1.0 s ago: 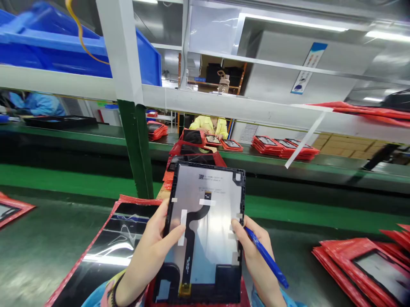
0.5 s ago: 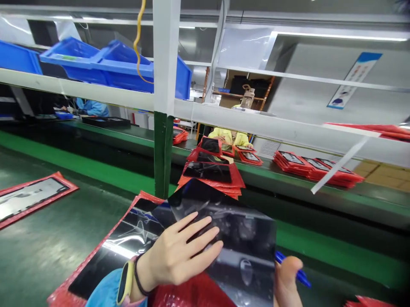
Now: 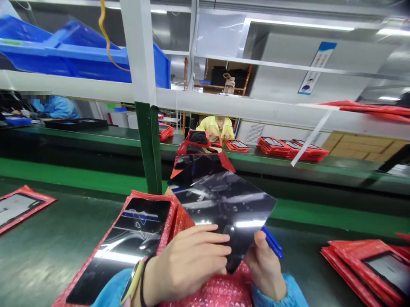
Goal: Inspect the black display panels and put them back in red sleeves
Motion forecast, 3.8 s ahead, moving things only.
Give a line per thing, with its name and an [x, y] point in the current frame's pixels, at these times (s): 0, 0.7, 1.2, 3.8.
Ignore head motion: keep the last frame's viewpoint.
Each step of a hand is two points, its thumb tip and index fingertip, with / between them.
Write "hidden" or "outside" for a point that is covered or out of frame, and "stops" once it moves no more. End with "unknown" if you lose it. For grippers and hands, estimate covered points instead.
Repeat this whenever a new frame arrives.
black display panel with clear film: [224, 213] [221, 224] [185, 197] [194, 245]
blue pen: [272, 242] [286, 253] [246, 248] [275, 278]
left hand: [219, 269]/[238, 272] [165, 193]/[166, 194] [141, 205]/[146, 207] [152, 205]/[162, 220]
right hand: [256, 230]/[236, 209] [268, 233]/[241, 219] [223, 232]/[241, 197] [241, 258]/[237, 237]

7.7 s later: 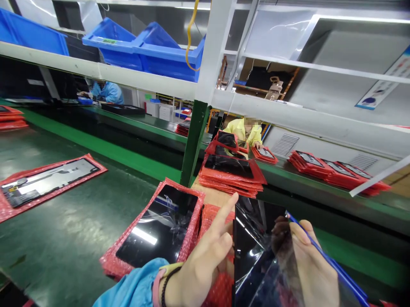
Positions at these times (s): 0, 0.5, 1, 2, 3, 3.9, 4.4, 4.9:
black display panel with clear film: [264, 260] [263, 253] [264, 259] [270, 271] [234, 291] [248, 296] [231, 286] [201, 258]
red bubble-wrap sleeve: [221, 273] [221, 273] [221, 273] [221, 273] [221, 273] [252, 300] [219, 278] [196, 258]
blue pen: hidden [318, 250] [324, 258] [319, 255] [265, 246] [249, 243] [296, 268] [282, 269]
left hand: [232, 231]/[234, 197] [237, 230]/[247, 203] [247, 234]/[250, 204] [245, 223]/[241, 194] [206, 245]/[204, 240] [224, 238]/[219, 219] [200, 227]/[200, 214] unknown

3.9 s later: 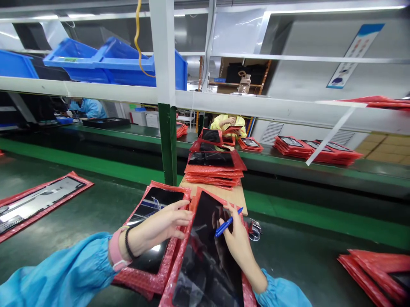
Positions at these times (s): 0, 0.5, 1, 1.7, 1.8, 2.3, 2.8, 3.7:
black display panel with clear film: [208, 256] [190, 250] [170, 236] [150, 223] stops
black display panel with clear film: hidden [235, 254] [235, 254] [235, 254] [235, 254] [221, 254] [221, 253] [219, 206]
red bubble-wrap sleeve: [207, 256] [187, 249] [169, 238] [150, 226] stops
blue pen: [228, 223] [271, 236] [263, 241] [279, 273] [292, 288] [270, 282] [277, 271] [317, 259]
left hand: [196, 219]/[196, 205] [179, 216]/[181, 205] unknown
right hand: [221, 221]/[223, 208] [263, 226]/[257, 221] [263, 235]/[255, 229] [256, 252]/[248, 251] [243, 260]/[250, 276] [233, 264]/[250, 287] [242, 255]/[255, 277] [274, 228]/[271, 232]

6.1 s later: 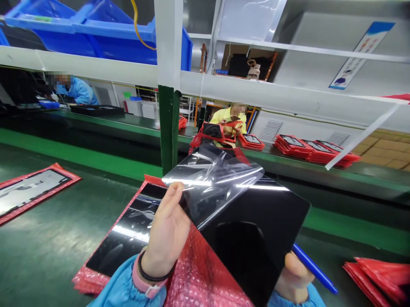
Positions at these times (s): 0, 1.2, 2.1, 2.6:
black display panel with clear film: [240, 226] [211, 214] [211, 234] [216, 238]
blue pen: [313, 268] [309, 280] [307, 282] [307, 283]
left hand: [180, 187]/[181, 185] [157, 181]/[159, 182] [167, 192]/[163, 200] [165, 197]/[167, 212]
right hand: [282, 246]/[263, 231] [259, 256]/[255, 230] unknown

